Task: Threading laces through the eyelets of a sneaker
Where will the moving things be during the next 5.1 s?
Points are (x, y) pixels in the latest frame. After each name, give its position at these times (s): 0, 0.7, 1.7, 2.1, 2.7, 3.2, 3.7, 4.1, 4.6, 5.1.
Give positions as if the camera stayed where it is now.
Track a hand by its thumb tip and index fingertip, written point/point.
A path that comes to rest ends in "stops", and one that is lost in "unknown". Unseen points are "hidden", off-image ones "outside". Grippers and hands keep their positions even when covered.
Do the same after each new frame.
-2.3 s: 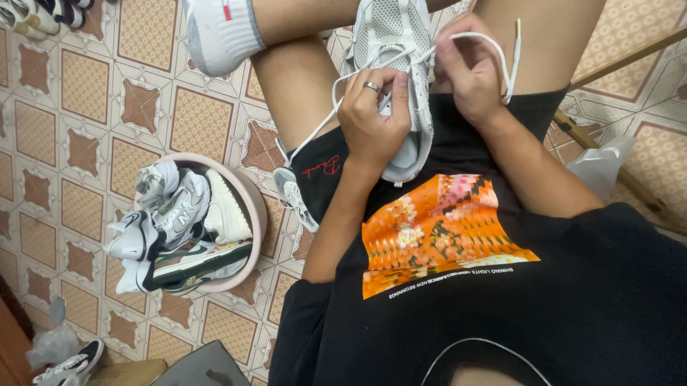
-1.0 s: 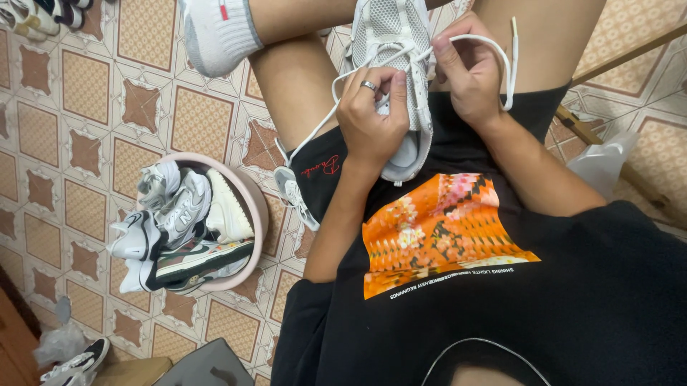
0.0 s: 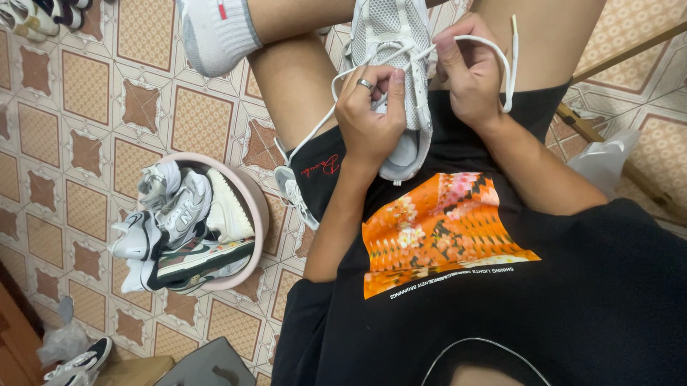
right hand: (441, 42)/(443, 44) (451, 35)/(451, 39) (446, 38)/(446, 40) (441, 41)/(440, 44) (432, 44)/(434, 47) (440, 41)/(441, 43) (435, 45)/(424, 51) (414, 58)/(419, 59) (446, 35)/(450, 38) (416, 57)/(420, 55)

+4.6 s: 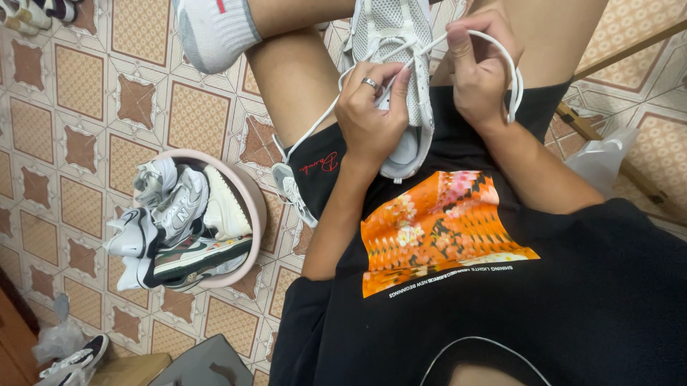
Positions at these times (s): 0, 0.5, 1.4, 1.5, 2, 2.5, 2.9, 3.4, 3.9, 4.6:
left hand: (405, 73)/(404, 73) (404, 75)/(402, 75) (402, 74)/(400, 76) (402, 75)/(401, 77) (402, 74)/(401, 78) (403, 74)/(402, 77) (401, 74)/(401, 76) (398, 82)/(397, 88) (389, 86)/(388, 90) (385, 81)/(385, 86)
right hand: (449, 30)/(452, 34) (418, 53)/(422, 50) (437, 36)/(434, 42) (419, 50)/(420, 50) (426, 43)/(430, 46) (439, 37)/(436, 45) (451, 32)/(448, 38) (451, 32)/(447, 37) (446, 34)/(436, 45) (454, 29)/(450, 32)

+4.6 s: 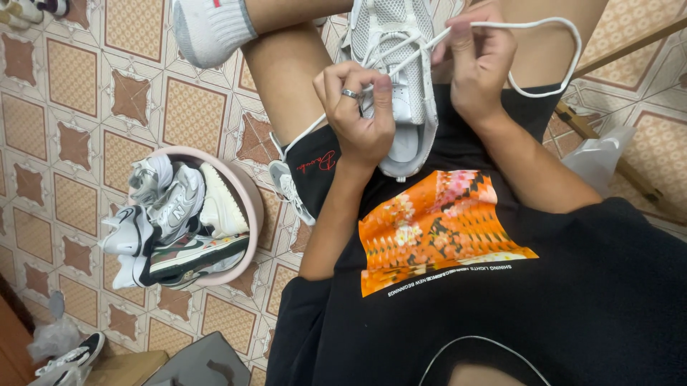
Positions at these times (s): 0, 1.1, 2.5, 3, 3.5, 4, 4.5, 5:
right hand: (456, 23)/(452, 27) (454, 23)/(459, 24) (442, 30)/(448, 34) (441, 31)/(445, 35) (440, 32)/(443, 35) (445, 31)/(446, 35) (451, 28)/(453, 32) (455, 28)/(449, 31)

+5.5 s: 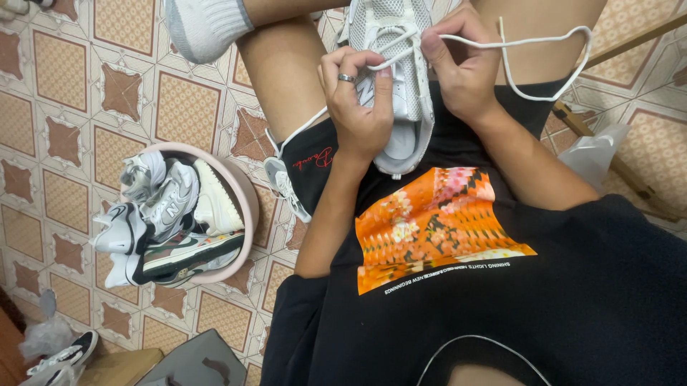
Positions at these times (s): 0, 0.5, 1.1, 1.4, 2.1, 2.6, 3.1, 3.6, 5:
right hand: (421, 37)/(430, 43) (432, 30)/(439, 35) (429, 32)/(435, 38) (430, 32)/(435, 38) (450, 26)/(458, 30) (440, 28)/(445, 30) (442, 28)/(446, 30) (438, 30)/(444, 31) (467, 16)/(466, 22)

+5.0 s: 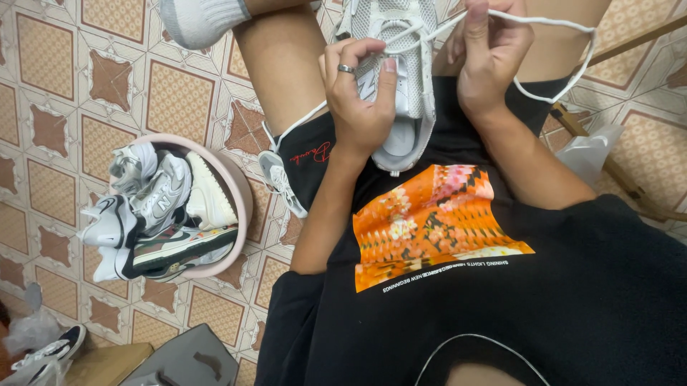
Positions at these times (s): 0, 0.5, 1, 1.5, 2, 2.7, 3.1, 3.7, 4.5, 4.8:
white shoelace: (428, 38) (423, 39) (427, 38) (430, 36) (427, 37) (435, 38) (444, 36) (442, 37) (433, 44) (430, 45)
left hand: (388, 65)/(383, 48) (390, 65)/(387, 46) (389, 54)/(386, 48) (390, 46)/(384, 39) (378, 31)/(380, 20) (417, 246)/(447, 223) (377, 259)/(433, 270) (328, 280)/(410, 344) (318, 103)/(366, 98) (327, 99)/(370, 98)
right hand: (476, 9)/(474, 14) (433, 28)/(429, 35) (442, 25)/(437, 36) (456, 18)/(450, 34) (466, 18)/(460, 29) (466, 13)/(467, 21) (472, 10)/(468, 18) (473, 11)/(468, 20) (460, 24)/(454, 31) (454, 27)/(450, 32)

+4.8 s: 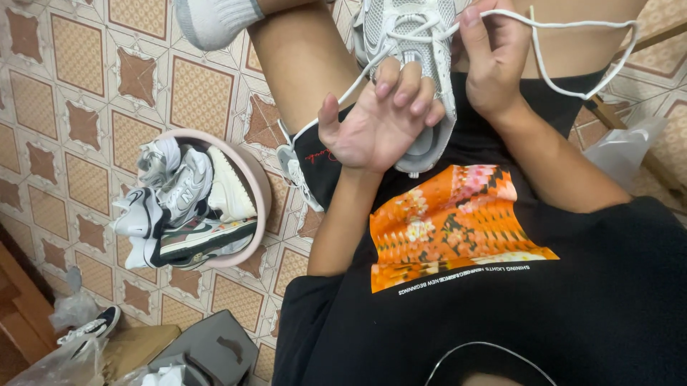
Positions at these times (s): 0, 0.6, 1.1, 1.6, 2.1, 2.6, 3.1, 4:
left hand: (334, 96)/(378, 94) (337, 93)/(376, 95) (335, 91)/(375, 93) (332, 89)/(372, 90) (332, 88)/(373, 87) (330, 88)/(373, 83) stops
right hand: (468, 16)/(464, 22) outside/(508, 14) outside/(548, 16) outside/(525, 21) outside/(516, 22) outside/(474, 12) (462, 22)/(458, 26) (453, 34)/(452, 46)

